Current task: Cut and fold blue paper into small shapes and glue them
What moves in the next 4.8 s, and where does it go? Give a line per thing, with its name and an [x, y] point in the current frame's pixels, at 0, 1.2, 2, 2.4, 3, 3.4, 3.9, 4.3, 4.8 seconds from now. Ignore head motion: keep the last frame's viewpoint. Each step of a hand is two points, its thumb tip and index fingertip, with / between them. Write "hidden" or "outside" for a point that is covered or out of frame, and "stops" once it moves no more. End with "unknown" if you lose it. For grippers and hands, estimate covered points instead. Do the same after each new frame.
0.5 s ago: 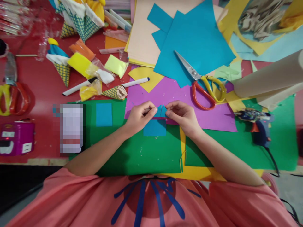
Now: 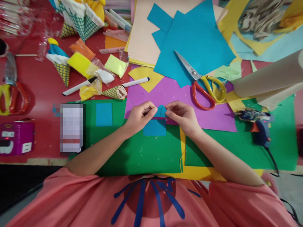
left hand: [158, 109]/[154, 114] [158, 109]/[154, 115] [159, 109]/[154, 114] [159, 110]/[154, 115] [159, 108]/[156, 111] [158, 108]/[156, 107] [158, 114]/[157, 111] [157, 116]/[158, 114] [160, 113]/[154, 116]
right hand: [165, 112]/[165, 108] [165, 113]/[165, 109] [164, 113]/[166, 109] [164, 113]/[166, 109] [169, 107]/[167, 105] [168, 109]/[167, 105] [175, 104]/[172, 95] [169, 109]/[170, 96] [165, 112]/[167, 107]

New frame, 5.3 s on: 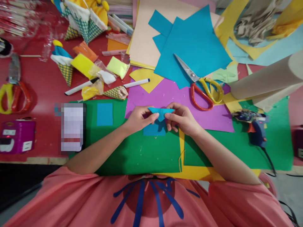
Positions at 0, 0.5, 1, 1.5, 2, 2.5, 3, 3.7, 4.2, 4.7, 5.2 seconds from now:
folded blue paper piece: [161, 113] [161, 113] [161, 113] [161, 113] [161, 113] [161, 112] [163, 109] [162, 107] [164, 110] [165, 112] [167, 110]
left hand: [162, 114]/[154, 121] [161, 114]/[153, 121] [160, 114]/[154, 121] [159, 113]/[154, 120] [159, 113]/[154, 120] [159, 114]/[154, 120] [158, 113]/[156, 107] [158, 113]/[157, 104] [159, 115]/[159, 107] [161, 117]/[162, 106] [158, 114]/[166, 102]
right hand: [164, 115]/[166, 113] [163, 116]/[164, 119] [162, 115]/[164, 118] [163, 115]/[164, 118] [162, 115]/[164, 118] [162, 115]/[165, 118] [165, 115]/[166, 101] [173, 107]/[168, 100] [169, 110]/[167, 102] [167, 111]/[168, 109] [170, 108]/[171, 109]

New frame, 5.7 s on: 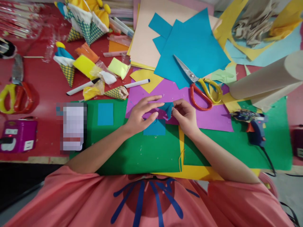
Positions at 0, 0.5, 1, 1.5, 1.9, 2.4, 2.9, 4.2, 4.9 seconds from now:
folded blue paper piece: [168, 109] [163, 114] [161, 116] [161, 118] [160, 116] [161, 118] [161, 118] [161, 116] [162, 111]
left hand: [158, 113]/[164, 105] [161, 117]/[162, 112] [160, 117]/[159, 115] [157, 115]/[158, 116] [159, 116]/[160, 115] [161, 117]/[159, 118] [161, 116]/[159, 118] [159, 114]/[155, 117] [158, 112]/[154, 119]
right hand: [170, 108]/[171, 109] [166, 113]/[166, 113] [161, 117]/[163, 117] [160, 123]/[157, 113] [162, 118]/[160, 116] [162, 118]/[159, 116] [160, 119]/[159, 117] [163, 114]/[163, 116] [166, 110]/[167, 115]

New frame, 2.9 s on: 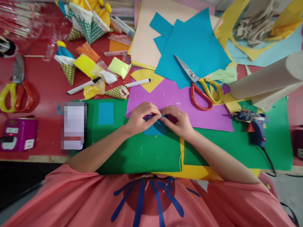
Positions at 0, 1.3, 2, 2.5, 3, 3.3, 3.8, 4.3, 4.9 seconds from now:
folded blue paper piece: [161, 117] [162, 116] [163, 110] [163, 110] [163, 114] [164, 110] [163, 114] [163, 111] [165, 107]
left hand: [161, 116]/[160, 117] [160, 114]/[155, 117] [158, 111]/[154, 119] [157, 111]/[153, 118] [162, 116]/[155, 121] [160, 113]/[156, 117] [161, 117]/[157, 120] [160, 112]/[156, 115] [158, 110]/[158, 109]
right hand: [161, 119]/[159, 117] [163, 113]/[164, 116] [166, 109]/[168, 115] [168, 108]/[168, 113] [162, 116]/[166, 120] [164, 112]/[169, 118] [162, 117]/[166, 120] [165, 112]/[168, 115] [167, 111]/[164, 111]

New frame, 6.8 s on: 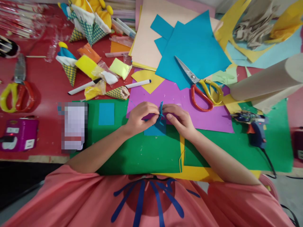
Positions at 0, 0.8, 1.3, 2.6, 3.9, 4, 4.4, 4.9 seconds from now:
folded blue paper piece: [161, 113] [161, 121] [161, 126] [161, 124] [160, 113] [160, 114] [160, 114] [161, 119]
left hand: [158, 115]/[159, 115] [159, 117]/[160, 117] [161, 120]/[161, 120] [160, 118]/[161, 117] [162, 115]/[158, 116] [162, 115]/[158, 117] [162, 116]/[159, 116] [160, 118]/[166, 115]
right hand: [167, 116]/[161, 114] [166, 119]/[162, 117] [165, 120]/[162, 121] [165, 119]/[161, 118] [165, 116]/[166, 116] [164, 116]/[165, 116] stops

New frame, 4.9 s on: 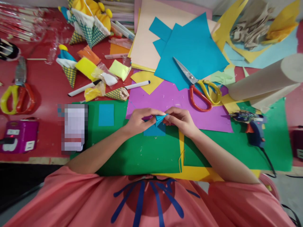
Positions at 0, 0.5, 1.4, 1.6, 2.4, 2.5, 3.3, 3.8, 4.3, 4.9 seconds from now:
folded blue paper piece: [160, 119] [158, 120] [160, 117] [159, 117] [159, 117] [159, 115] [163, 107] [161, 116] [160, 112] [161, 110]
left hand: [160, 118]/[165, 115] [158, 118]/[163, 119] [160, 113]/[159, 114] [160, 113]/[159, 114] [158, 112]/[155, 117] [158, 110]/[154, 116] [159, 118]/[161, 100] [160, 118]/[163, 112] [158, 112]/[158, 109] [135, 106]/[135, 85]
right hand: [164, 117]/[163, 119] [165, 117]/[164, 117] [164, 114]/[163, 116] [164, 114]/[163, 115] [165, 112]/[165, 115] [166, 111]/[163, 112] [169, 108]/[168, 106] [166, 111]/[165, 113] [167, 113]/[167, 111] [168, 109]/[168, 109]

